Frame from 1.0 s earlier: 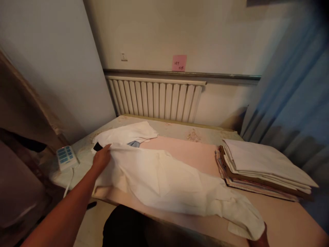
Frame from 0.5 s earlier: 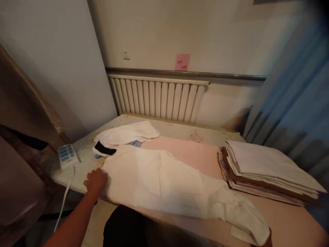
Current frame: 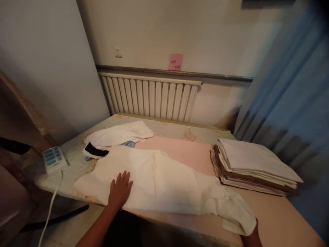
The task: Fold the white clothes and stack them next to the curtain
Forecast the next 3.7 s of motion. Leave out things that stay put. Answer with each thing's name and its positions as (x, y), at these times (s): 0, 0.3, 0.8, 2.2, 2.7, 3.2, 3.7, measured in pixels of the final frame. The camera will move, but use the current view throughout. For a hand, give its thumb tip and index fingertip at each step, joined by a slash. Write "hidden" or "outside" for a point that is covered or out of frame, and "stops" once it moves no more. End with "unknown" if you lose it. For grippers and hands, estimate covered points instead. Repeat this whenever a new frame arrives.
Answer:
white long-sleeved shirt: (163, 183) (163, 183) (162, 181) (156, 180) (155, 179) stops
left hand: (130, 182)/(129, 174) (142, 179)/(141, 172) (158, 188)/(158, 176) (147, 182)/(145, 175) stops

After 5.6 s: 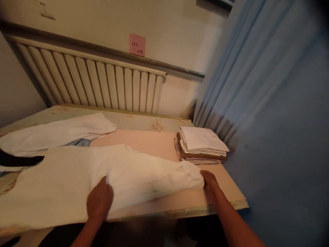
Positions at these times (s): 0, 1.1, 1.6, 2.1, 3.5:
left hand: (108, 183)/(107, 179) (98, 185)/(99, 179) (97, 195)/(99, 196) unknown
right hand: (200, 170)/(201, 172) (183, 169)/(181, 170) (183, 170)/(181, 171) (182, 171)/(180, 169) (164, 186)/(163, 190)

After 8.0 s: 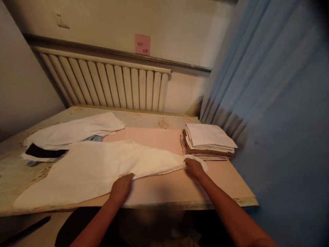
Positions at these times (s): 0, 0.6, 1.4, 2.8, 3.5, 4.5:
white long-sleeved shirt: (118, 165) (119, 166) (119, 170) (124, 170) (127, 170) (135, 171)
right hand: (187, 163)/(185, 163) (191, 172)/(187, 171) unknown

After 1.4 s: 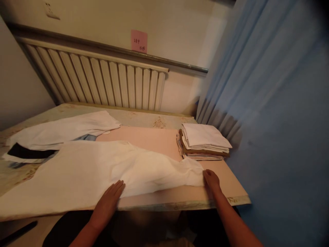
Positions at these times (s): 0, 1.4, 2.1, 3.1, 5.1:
white long-sleeved shirt: (113, 172) (118, 171) (121, 171) (130, 172) (124, 176)
left hand: (115, 195)/(126, 185) (134, 182)/(136, 171) unknown

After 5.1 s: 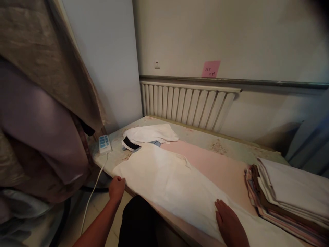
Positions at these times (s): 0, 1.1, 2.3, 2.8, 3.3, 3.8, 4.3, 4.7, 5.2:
white long-sleeved shirt: (177, 187) (205, 202) (208, 200) (206, 198) (205, 198) (207, 200) (205, 200) (204, 198) (205, 196)
right hand: (216, 214)/(215, 204) (218, 212)/(215, 202) (222, 211)/(216, 201) (222, 211)/(216, 201) (211, 216)/(203, 202) (175, 224)/(178, 202) (204, 231)/(206, 211) (219, 237)/(216, 222) (217, 234)/(212, 219)

